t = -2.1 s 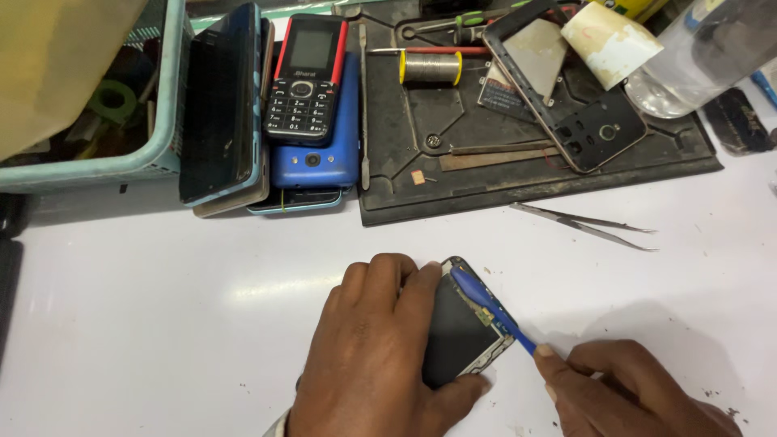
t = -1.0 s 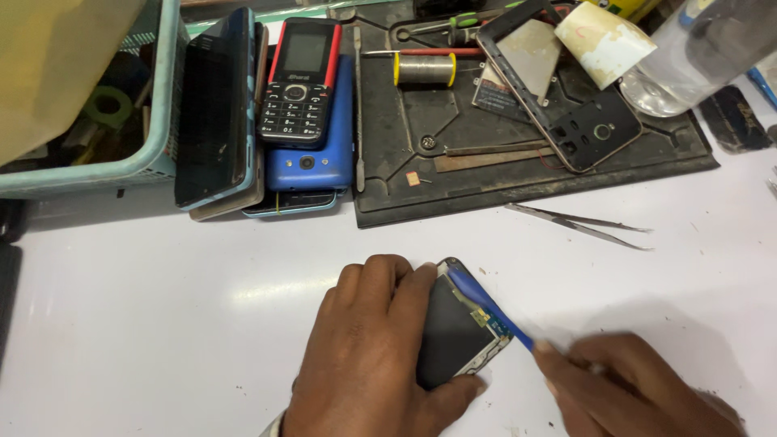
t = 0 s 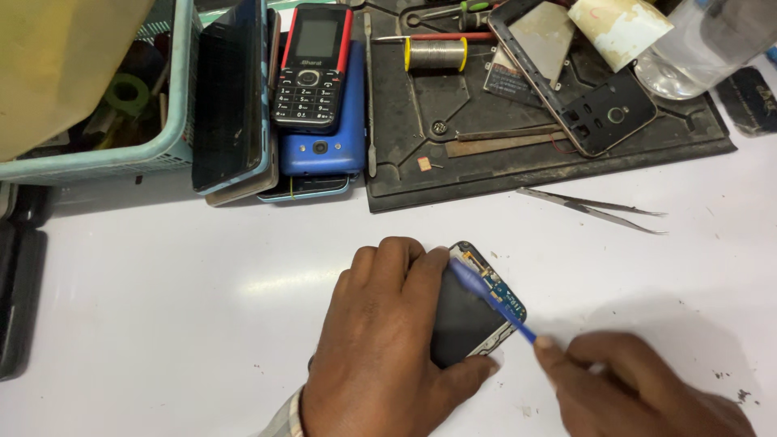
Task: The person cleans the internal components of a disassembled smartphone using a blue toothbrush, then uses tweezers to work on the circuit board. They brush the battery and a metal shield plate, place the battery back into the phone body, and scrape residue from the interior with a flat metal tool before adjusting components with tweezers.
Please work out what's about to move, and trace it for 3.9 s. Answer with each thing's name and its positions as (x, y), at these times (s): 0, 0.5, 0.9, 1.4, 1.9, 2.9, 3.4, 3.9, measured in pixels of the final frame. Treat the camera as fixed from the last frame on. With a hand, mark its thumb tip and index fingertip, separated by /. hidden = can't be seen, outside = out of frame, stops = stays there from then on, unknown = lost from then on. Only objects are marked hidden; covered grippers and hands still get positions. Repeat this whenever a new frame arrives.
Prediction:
disassembled smartphone: (458, 323) (457, 322) (455, 323) (455, 319) (447, 314) (452, 307) (450, 304) (437, 264)
blue toothbrush: (528, 336) (525, 322) (544, 313) (575, 349) (586, 362) (600, 357) (584, 350) (575, 243)
left hand: (489, 378)/(439, 257) (490, 380)/(419, 237) (491, 381)/(415, 233) (488, 378)/(417, 231) (484, 371)/(414, 230) (488, 359)/(422, 214) (486, 360)/(421, 213) (466, 322)/(420, 215)
right hand: (571, 391)/(553, 342) (567, 372)/(551, 334) (579, 377)/(567, 342) (610, 400)/(606, 379) (610, 406)/(606, 388) (618, 398)/(623, 392) (605, 391)/(597, 369) (604, 267)/(592, 242)

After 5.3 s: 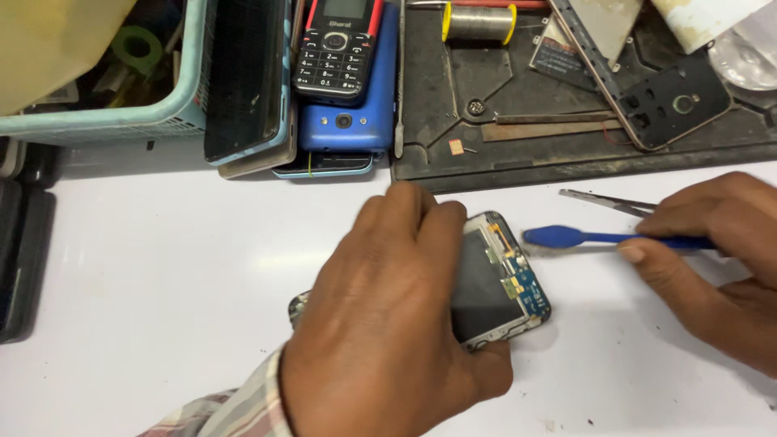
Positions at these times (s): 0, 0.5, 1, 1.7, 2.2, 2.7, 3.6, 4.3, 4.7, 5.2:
disassembled smartphone: (469, 289) (463, 292) (462, 291) (467, 293) (465, 301) (466, 297) (425, 333) (452, 345) (459, 345) (469, 342)
blue toothbrush: (631, 239) (613, 284) (608, 262) (643, 221) (630, 237) (626, 233) (541, 210) stops
curved metal tweezers: (629, 206) (629, 206) (629, 206) (629, 206) (629, 206) (629, 206) (629, 206) (629, 206) (628, 145) (614, 188)
left hand: (487, 358)/(447, 228) (482, 354)/(456, 255) (488, 368)/(459, 255) (483, 363)/(461, 245) (480, 373)/(462, 248) (481, 362)/(464, 243) (448, 287)/(440, 260) (444, 290)/(464, 234) (457, 278)/(479, 239) (460, 269)/(478, 249)
right hand: (623, 251)/(645, 231) (603, 300)/(616, 277) (603, 284)/(626, 267) (632, 231)/(660, 221) (614, 249)/(641, 238) (615, 251)/(645, 237) (535, 268)/(516, 247) (635, 207)/(626, 180) (674, 193)/(672, 172) (673, 187)/(649, 185)

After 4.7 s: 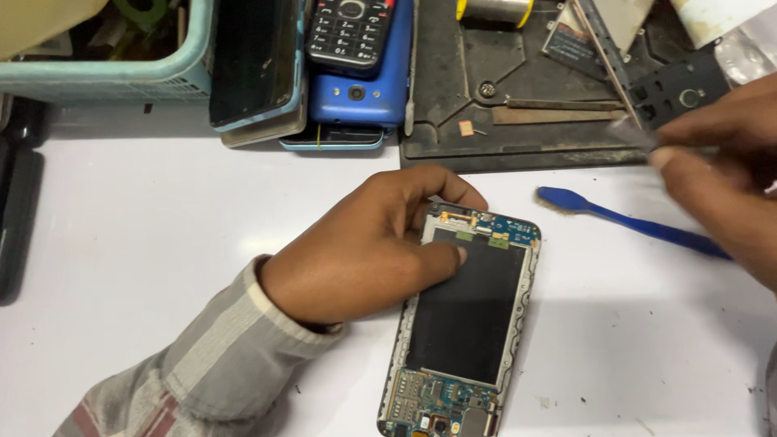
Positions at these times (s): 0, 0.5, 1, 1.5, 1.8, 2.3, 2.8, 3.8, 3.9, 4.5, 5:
disassembled smartphone: (461, 325) (471, 324) (463, 325) (462, 325) (459, 326) (452, 327) (451, 328) stops
curved metal tweezers: (639, 136) (629, 176) (597, 234) (585, 212) (584, 216) (594, 220) (588, 234) (586, 233) (583, 234) (572, 241) (572, 240)
left hand: (464, 260)/(486, 223) (467, 251)/(484, 233) (465, 250)/(484, 230) (469, 252)/(485, 234) (472, 252)/(491, 227) (468, 251)/(486, 229) (465, 251)/(484, 233) (462, 255)/(484, 233) (462, 255)/(482, 229) (461, 258)/(468, 223) (461, 259)/(468, 224)
right hand: (675, 188)/(674, 167) (678, 181)/(653, 178) (600, 242)/(600, 238) (567, 232)/(567, 190) (569, 237)/(559, 202) (559, 245)/(562, 203) (558, 254)/(558, 226) (558, 251)/(558, 223) (564, 244)/(563, 218) (551, 262)/(538, 243) (554, 263)/(541, 242)

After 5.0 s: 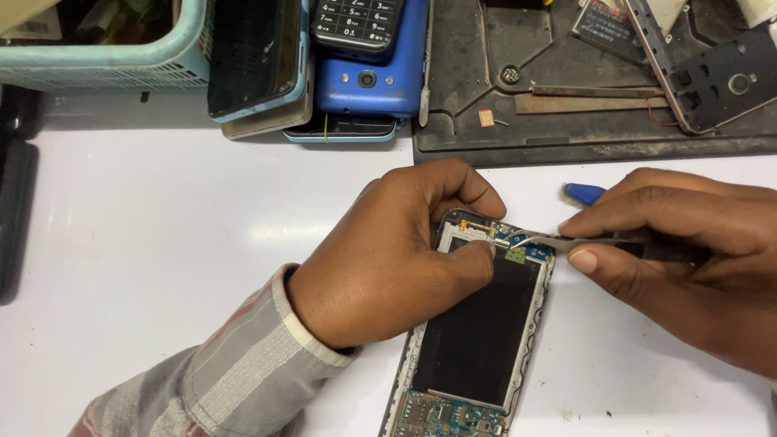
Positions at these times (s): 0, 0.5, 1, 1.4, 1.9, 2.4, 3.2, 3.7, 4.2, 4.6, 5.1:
disassembled smartphone: (469, 339) (466, 340) (486, 325) (497, 319) (497, 319) (497, 319) (496, 320) (497, 322) (501, 328) (500, 328) (507, 326)
curved metal tweezers: (613, 248) (613, 248) (605, 235) (601, 247) (597, 248) (597, 248) (608, 243) (619, 233) (585, 246) (581, 256) (573, 261)
left hand: (485, 264)/(494, 226) (484, 265)/(491, 229) (473, 247)/(486, 197) (473, 244)/(491, 209) (474, 244)/(493, 211) (474, 247)/(492, 214) (475, 245)/(496, 215) (472, 243)/(497, 213) (478, 252)/(499, 222) (477, 260)/(497, 228) (477, 264)/(492, 230)
right hand: (585, 266)/(571, 243) (589, 271)/(576, 245) (572, 257)/(587, 214) (572, 263)/(598, 224) (570, 268)/(594, 221) (571, 271)/(594, 222) (576, 257)/(595, 220) (594, 248)/(587, 227) (603, 262)/(591, 245) (596, 269)/(588, 251) (593, 275)/(592, 254)

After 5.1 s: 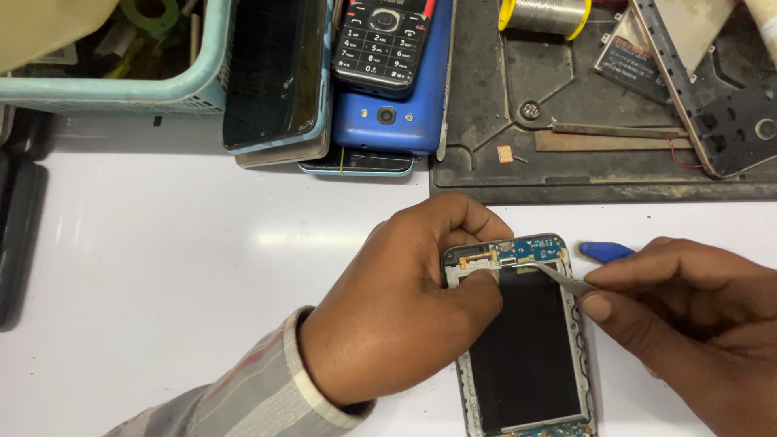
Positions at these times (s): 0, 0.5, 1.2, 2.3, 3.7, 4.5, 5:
curved metal tweezers: (583, 289) (583, 290) (589, 287) (599, 285) (591, 286) (590, 289) (586, 291)
right hand: (604, 304)/(602, 282) (607, 304)/(605, 292) (608, 295)/(606, 283) (621, 302)/(612, 285) (609, 304)/(597, 284) (606, 297)/(600, 287) (610, 305)/(609, 289)

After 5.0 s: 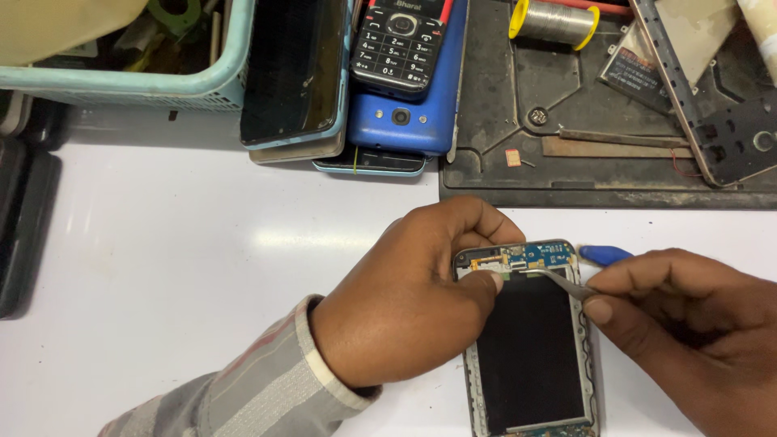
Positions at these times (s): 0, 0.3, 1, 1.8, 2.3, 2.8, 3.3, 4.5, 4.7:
disassembled smartphone: (527, 368) (531, 368) (539, 344) (514, 349) (515, 351) (517, 353) (502, 348) stops
curved metal tweezers: (585, 294) (598, 305) (617, 292) (629, 284) (628, 284) (629, 282) (630, 283) (636, 280) (654, 259)
left hand: (492, 289)/(518, 257) (502, 291)/(524, 262) (525, 263)/(520, 213) (538, 283)/(546, 232) (539, 288)/(543, 243) (540, 285)/(543, 244) (536, 257)/(531, 238) (530, 268)/(533, 233) (523, 250)/(519, 217)
right hand: (608, 308)/(607, 293) (619, 314)/(620, 296) (619, 307)/(623, 287) (631, 294)/(641, 272) (629, 294)/(636, 272) (628, 291)/(636, 271) (631, 292)/(642, 272) (627, 287)/(635, 261) (622, 265)/(627, 226)

